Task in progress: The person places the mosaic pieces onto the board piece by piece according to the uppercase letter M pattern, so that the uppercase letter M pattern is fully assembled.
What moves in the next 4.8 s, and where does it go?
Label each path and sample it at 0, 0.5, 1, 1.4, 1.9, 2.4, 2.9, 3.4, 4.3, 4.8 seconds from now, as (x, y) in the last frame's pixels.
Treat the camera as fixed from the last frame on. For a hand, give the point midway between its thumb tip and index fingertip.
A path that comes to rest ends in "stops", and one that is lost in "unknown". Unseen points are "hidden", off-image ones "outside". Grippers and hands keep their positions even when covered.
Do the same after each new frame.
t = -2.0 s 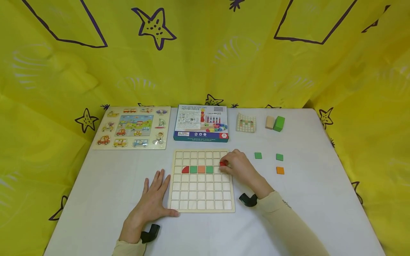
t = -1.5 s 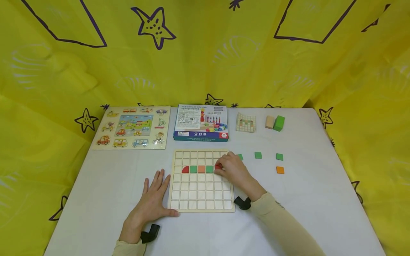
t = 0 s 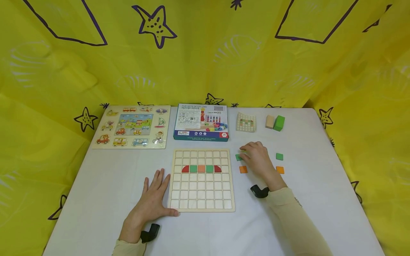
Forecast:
green square tile: (238, 157) (238, 156) (235, 155) (225, 154) (203, 164) (189, 173) (186, 175) stops
right hand: (242, 153) (243, 157) (239, 156) (229, 156) (207, 166) (193, 175) (189, 177) (188, 179) (193, 172) (224, 155)

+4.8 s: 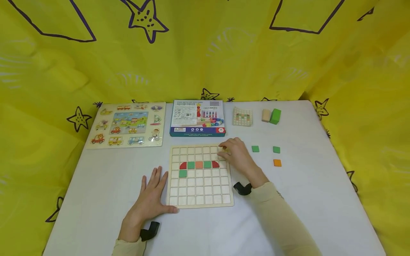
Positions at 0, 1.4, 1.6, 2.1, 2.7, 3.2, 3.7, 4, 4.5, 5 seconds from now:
green square tile: (255, 149) (255, 148) (251, 147) (228, 152) (206, 162) (200, 170) stops
right hand: (222, 151) (259, 149) (255, 148) (231, 154) (209, 164) (202, 173) (201, 175) (201, 175) (201, 175) (209, 167)

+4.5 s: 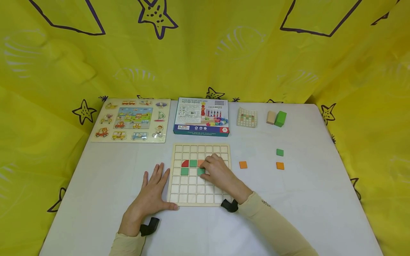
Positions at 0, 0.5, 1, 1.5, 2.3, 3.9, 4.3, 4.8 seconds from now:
green square tile: (280, 152) (280, 152) (280, 152) (280, 152) (280, 152) (228, 161) (220, 167) (218, 171)
right hand: (203, 174) (212, 166) (252, 151) (283, 149) (285, 154) (232, 163) (224, 169) (222, 172)

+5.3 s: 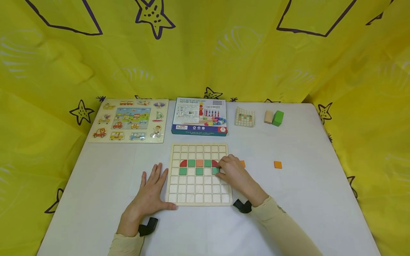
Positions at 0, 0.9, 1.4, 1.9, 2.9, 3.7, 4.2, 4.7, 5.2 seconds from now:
orange square tile: (243, 164) (243, 164) (243, 164) (241, 164) (237, 162) (203, 168) (187, 178) (183, 180) (182, 180)
right hand: (219, 173) (230, 165) (246, 163) (244, 166) (239, 164) (206, 170) (189, 180) (185, 182) (185, 182)

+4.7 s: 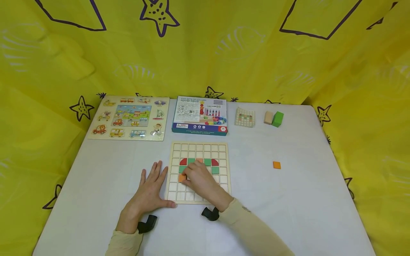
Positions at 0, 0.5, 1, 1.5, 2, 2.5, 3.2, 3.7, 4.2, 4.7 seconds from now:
orange square tile: (277, 165) (277, 165) (277, 165) (277, 165) (277, 165) (277, 164) (260, 161) (236, 164) (225, 168) (216, 176)
right hand: (185, 180) (185, 180) (197, 170) (242, 158) (274, 160) (281, 166) (265, 163) (240, 166) (228, 171) (219, 179)

